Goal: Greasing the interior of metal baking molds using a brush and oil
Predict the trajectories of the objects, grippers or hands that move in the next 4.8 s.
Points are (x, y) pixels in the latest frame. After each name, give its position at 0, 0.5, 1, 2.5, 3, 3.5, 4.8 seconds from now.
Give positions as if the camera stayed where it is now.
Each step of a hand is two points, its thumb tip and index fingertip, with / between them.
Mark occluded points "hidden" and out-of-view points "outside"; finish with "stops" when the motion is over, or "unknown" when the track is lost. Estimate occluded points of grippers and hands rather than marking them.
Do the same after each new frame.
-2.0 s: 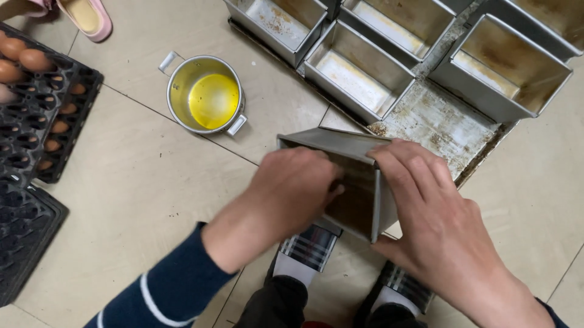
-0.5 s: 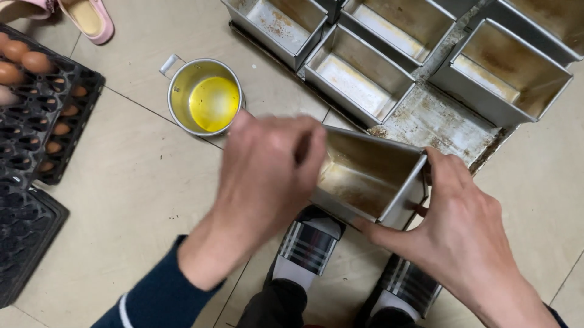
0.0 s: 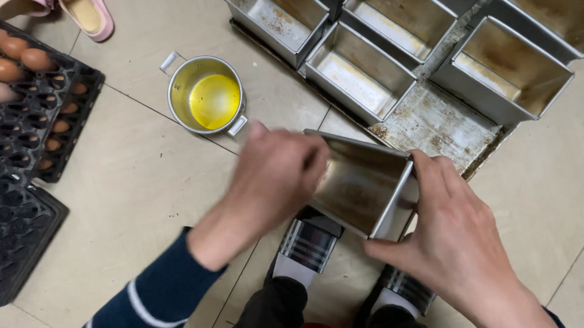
metal loaf pan: (358, 184) (356, 178) (433, 88) (453, 81) (443, 98) (414, 103) (441, 101)
small basting brush: hidden hidden (453, 172) (477, 150) (464, 200) (453, 204) (503, 199)
left hand: (322, 151)/(319, 176) (332, 160)/(323, 182) (450, 235)/(459, 189) (474, 212)/(498, 181) (477, 244)/(496, 210) (471, 187)/(454, 185) (501, 250)/(494, 244)
right hand: (374, 243)/(417, 152) (375, 243)/(410, 145) (437, 158)/(494, 155) (444, 162)/(485, 143) (431, 159)/(523, 157) (449, 150)/(513, 158) (455, 153)/(519, 159)

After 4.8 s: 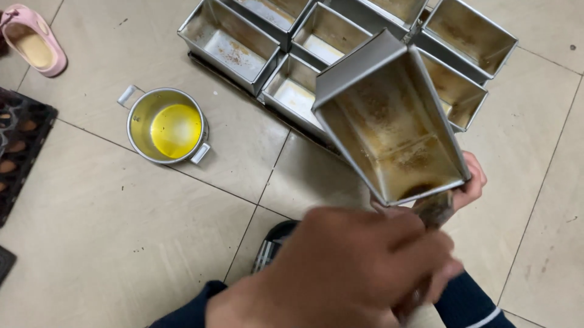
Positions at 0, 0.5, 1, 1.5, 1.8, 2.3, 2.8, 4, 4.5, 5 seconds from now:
metal loaf pan: (390, 121) (394, 121) (351, 154) (343, 163) (332, 173) (303, 176) (315, 167) (338, 153) (333, 156) (335, 157)
small basting brush: (432, 214) (338, 194) (179, 138) (130, 117) (167, 136) (323, 203) (347, 208) (356, 219) (338, 198) (310, 179)
left hand: (437, 263)/(427, 258) (313, 228)/(326, 207) (172, 135)/(171, 132) (127, 126)/(129, 119) (163, 144)/(163, 137) (314, 234)/(318, 228) (327, 250)/(335, 243) (338, 272)/(345, 262) (329, 238)/(333, 228) (303, 215)/(322, 203)
right hand: (411, 167)/(464, 168) (381, 185)/(466, 152) (368, 212)/(419, 152) (361, 219)/(399, 156) (361, 225)/(393, 151) (343, 234)/(354, 168) (355, 226)/(371, 167) (359, 210)/(400, 157) (358, 214)/(398, 164) (361, 214)/(402, 164)

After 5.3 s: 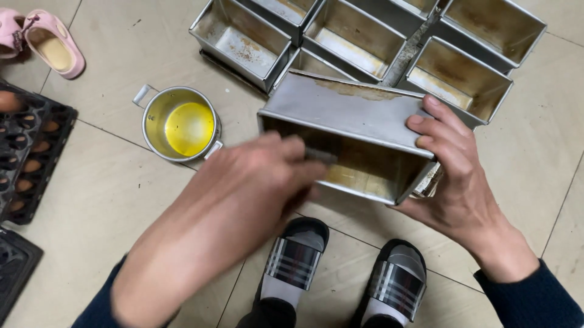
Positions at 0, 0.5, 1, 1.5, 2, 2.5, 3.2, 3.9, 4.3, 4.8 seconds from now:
metal loaf pan: (347, 137) (344, 137) (378, 117) (384, 119) (384, 115) (369, 132) (348, 137) (343, 136) (340, 136) (358, 129)
small basting brush: (316, 158) (363, 165) (181, 125) (200, 126) (178, 144) (323, 147) (309, 151) hidden hidden (305, 153)
left hand: (308, 191)/(320, 183) (355, 211)/(363, 198) (167, 122)/(173, 117) (192, 117)/(194, 119) (166, 137)/(166, 126) (312, 179)/(326, 159) (315, 168)/(305, 174) (311, 165)/(304, 173) (308, 159)/(303, 167) (310, 177)/(302, 175)
right hand: (376, 193)/(422, 137) (372, 194)/(415, 139) (400, 174)/(443, 100) (408, 174)/(453, 93) (411, 170)/(457, 83) (403, 189)/(436, 99) (388, 190)/(409, 119) (384, 191)/(397, 126) (381, 185)/(404, 123) (393, 179)/(420, 114)

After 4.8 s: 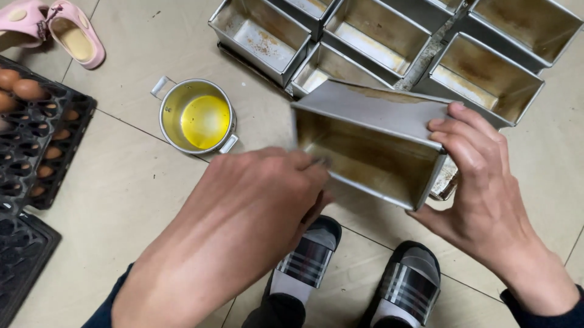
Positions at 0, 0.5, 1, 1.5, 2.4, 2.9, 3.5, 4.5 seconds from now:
metal loaf pan: (371, 143) (369, 145) (359, 145) (387, 138) (341, 181) (336, 198) (334, 222) (335, 221)
small basting brush: (319, 164) (339, 172) (376, 167) (187, 123) (154, 83) (315, 183) (330, 157) (333, 167)
left hand: (324, 188)/(315, 186) (327, 208)/(340, 198) (365, 224)/(377, 209) (168, 126)/(174, 114) (159, 108)/(160, 94) (297, 184)/(312, 177) (350, 163)/(343, 191) (364, 184)/(342, 203)
right hand: (403, 195)/(436, 133) (401, 197)/(453, 134) (392, 201)/(442, 138) (414, 198)/(467, 110) (381, 225)/(401, 145) (380, 225)/(381, 154) (387, 229)/(366, 171) (391, 244)/(373, 170)

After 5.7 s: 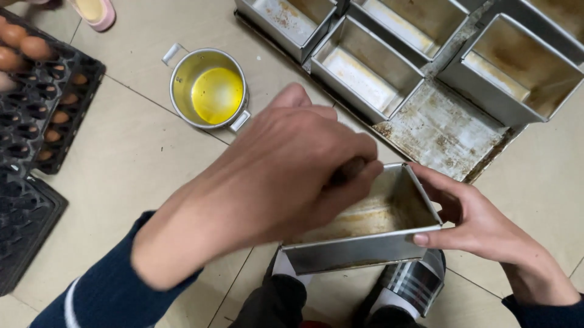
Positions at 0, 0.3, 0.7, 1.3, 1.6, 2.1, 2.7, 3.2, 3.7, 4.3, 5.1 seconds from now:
metal loaf pan: (358, 219) (352, 228) (352, 237) (366, 187) (367, 191) (367, 191) (367, 210) (375, 214) (375, 219) (376, 222) (367, 229)
small basting brush: (349, 170) (366, 168) (374, 204) (199, 90) (231, 103) (215, 102) (340, 191) (338, 211) (329, 182) (328, 197) hidden
left hand: (375, 186)/(346, 210) (399, 189)/(374, 209) (405, 203)/(378, 223) (184, 77)/(187, 77) (223, 92)/(225, 92) (207, 88)/(209, 83) (346, 199)/(347, 202) (362, 205)/(351, 219) (355, 196)/(334, 212) (337, 209)/(324, 217) (347, 236)/(330, 237)
right hand: (418, 246)/(405, 172) (414, 252)/(396, 175) (414, 248)/(395, 176) (413, 226)/(422, 160) (413, 227)/(425, 167) (413, 226)/(426, 165) (426, 243)/(421, 166) (432, 242)/(422, 171) (436, 251)/(424, 177) (434, 257)/(425, 178) (416, 268)/(411, 177)

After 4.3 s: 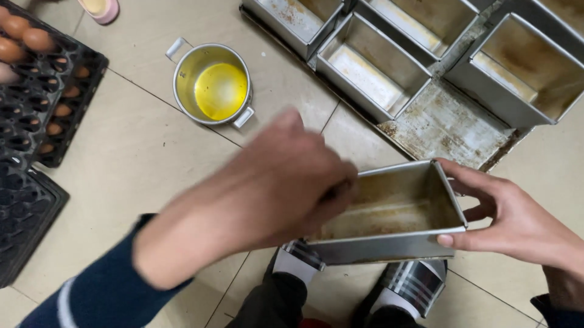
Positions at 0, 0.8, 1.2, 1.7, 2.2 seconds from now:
metal loaf pan: (385, 214) (377, 222) (374, 220) (377, 220) (365, 233)
small basting brush: (338, 191) hidden hidden (336, 221) (342, 205)
left hand: (346, 203)/(334, 212) (357, 230)/(340, 232) (349, 220)/(335, 228) (351, 222)/(343, 230) (357, 213)/(344, 224)
right hand: (446, 247)/(435, 168) (428, 259)/(420, 167) (430, 262)/(423, 171) (435, 248)/(426, 167) (430, 247)/(408, 177)

